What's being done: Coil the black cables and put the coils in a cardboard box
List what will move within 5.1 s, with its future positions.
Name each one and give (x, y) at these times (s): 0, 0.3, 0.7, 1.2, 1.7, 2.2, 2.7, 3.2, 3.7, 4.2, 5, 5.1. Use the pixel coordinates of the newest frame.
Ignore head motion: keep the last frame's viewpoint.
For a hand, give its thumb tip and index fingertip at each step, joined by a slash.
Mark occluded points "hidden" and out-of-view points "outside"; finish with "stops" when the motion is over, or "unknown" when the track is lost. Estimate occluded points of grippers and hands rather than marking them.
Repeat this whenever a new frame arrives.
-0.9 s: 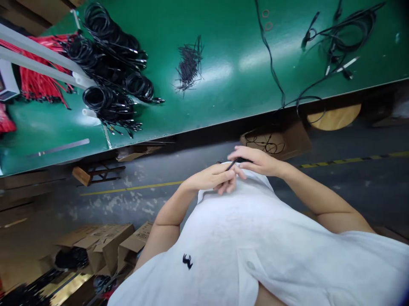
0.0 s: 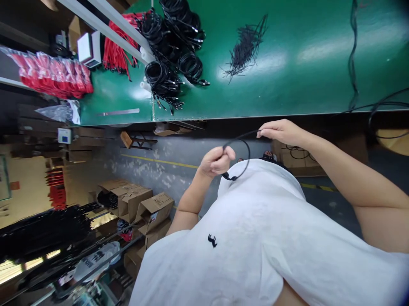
black cable with ferrite bead: (239, 153) (209, 151) (244, 163) (241, 165) (227, 155) (230, 160) (230, 155) (199, 150) (239, 161) (199, 152) (219, 161) (203, 155)
left hand: (223, 140)/(230, 156) (188, 134)/(199, 128) (242, 164)/(251, 175) (236, 153)/(245, 166) (230, 150)/(240, 153) (217, 148)/(231, 152) (232, 157)/(240, 159) (177, 145)/(183, 134) (235, 165)/(242, 171) (169, 143)/(174, 132) (196, 153)/(208, 155) (176, 149)/(187, 142)
right hand: (260, 133)/(259, 138) (284, 150)/(280, 151) (253, 153)/(256, 157) (255, 144)/(255, 150) (262, 176)/(257, 179) (268, 142)/(268, 148) unknown

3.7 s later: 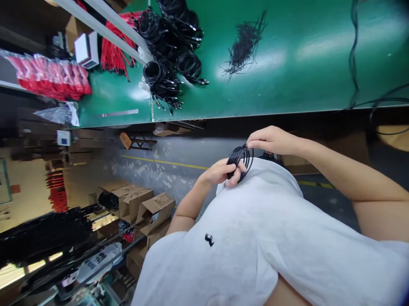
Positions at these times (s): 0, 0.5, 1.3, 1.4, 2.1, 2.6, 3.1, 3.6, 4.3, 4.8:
black cable with ferrite bead: (240, 160) (199, 152) (220, 161) (203, 155) (236, 159) (236, 163) (227, 130) (238, 145) (232, 151) (230, 155)
left hand: (236, 165)/(243, 170) (169, 144)/(174, 132) (196, 153)/(208, 155) (176, 150)/(187, 142) (235, 167)/(242, 170) (236, 157)/(238, 166) (205, 125)/(214, 135) (219, 133)/(226, 142) (216, 147)/(221, 156) (215, 153)/(225, 162)
right hand: (248, 145)/(250, 150) (290, 150)/(291, 155) (267, 133)/(270, 139) (275, 133)/(278, 137) (245, 148)/(246, 148) (237, 151)/(231, 155) (259, 115)/(240, 124) (234, 136)/(235, 126) (232, 136)/(233, 135) (226, 134)/(228, 135)

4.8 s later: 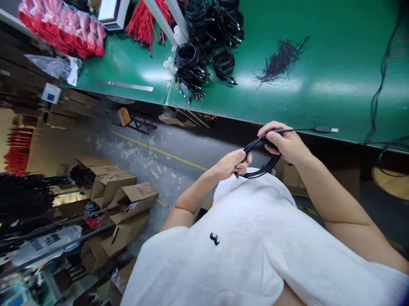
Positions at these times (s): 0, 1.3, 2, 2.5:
black cable with ferrite bead: (259, 156) (234, 142) (241, 115) (224, 104)
left hand: (246, 149)/(249, 162) (240, 120)/(239, 128) (230, 103)/(231, 114) (202, 101)/(210, 101)
right hand: (263, 132)/(260, 135) (239, 131)/(235, 122) (282, 98)/(281, 99) (286, 85)/(290, 91)

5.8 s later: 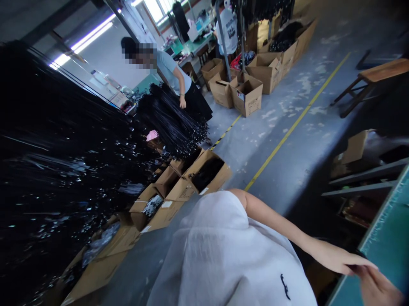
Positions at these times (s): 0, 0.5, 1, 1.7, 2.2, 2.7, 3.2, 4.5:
black cable with ferrite bead: (358, 267) (356, 267) (341, 263) (382, 286) outside outside outside outside
left hand: (351, 271)/(366, 285) (357, 268)/(357, 268) (341, 268)/(337, 261) (362, 299)/(367, 304) outside outside outside (275, 300)/outside

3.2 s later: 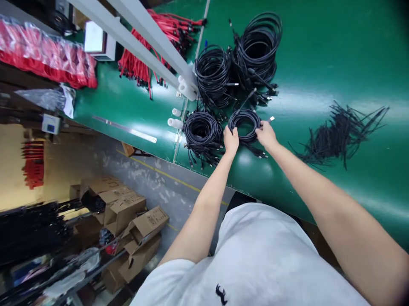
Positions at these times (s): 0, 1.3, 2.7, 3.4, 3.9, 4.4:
left hand: (234, 126)/(232, 123) (326, 250)/(331, 236) (348, 237)/(328, 218) (360, 286)/(328, 269) unknown

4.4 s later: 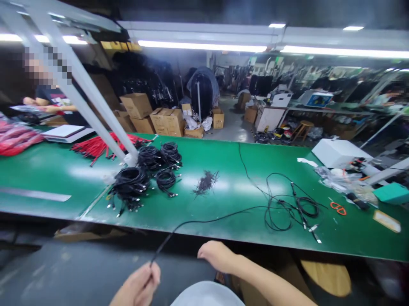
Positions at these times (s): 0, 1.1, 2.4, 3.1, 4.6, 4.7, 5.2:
long black cable: (211, 220) (190, 279) (187, 279) (186, 290) (140, 284) (144, 287) (177, 295)
left hand: (146, 259)/(154, 277) (181, 299)/outside (186, 280)/(191, 301) (178, 269)/(189, 289) (117, 274)/(134, 259) (142, 273)/(153, 265) (179, 304)/outside
right hand: (201, 257)/(192, 259) (190, 280)/(195, 280) (205, 260)/(205, 265) (202, 259)/(198, 264) (225, 267)/(228, 269) (214, 305)/(219, 305) (200, 282)/(201, 287)

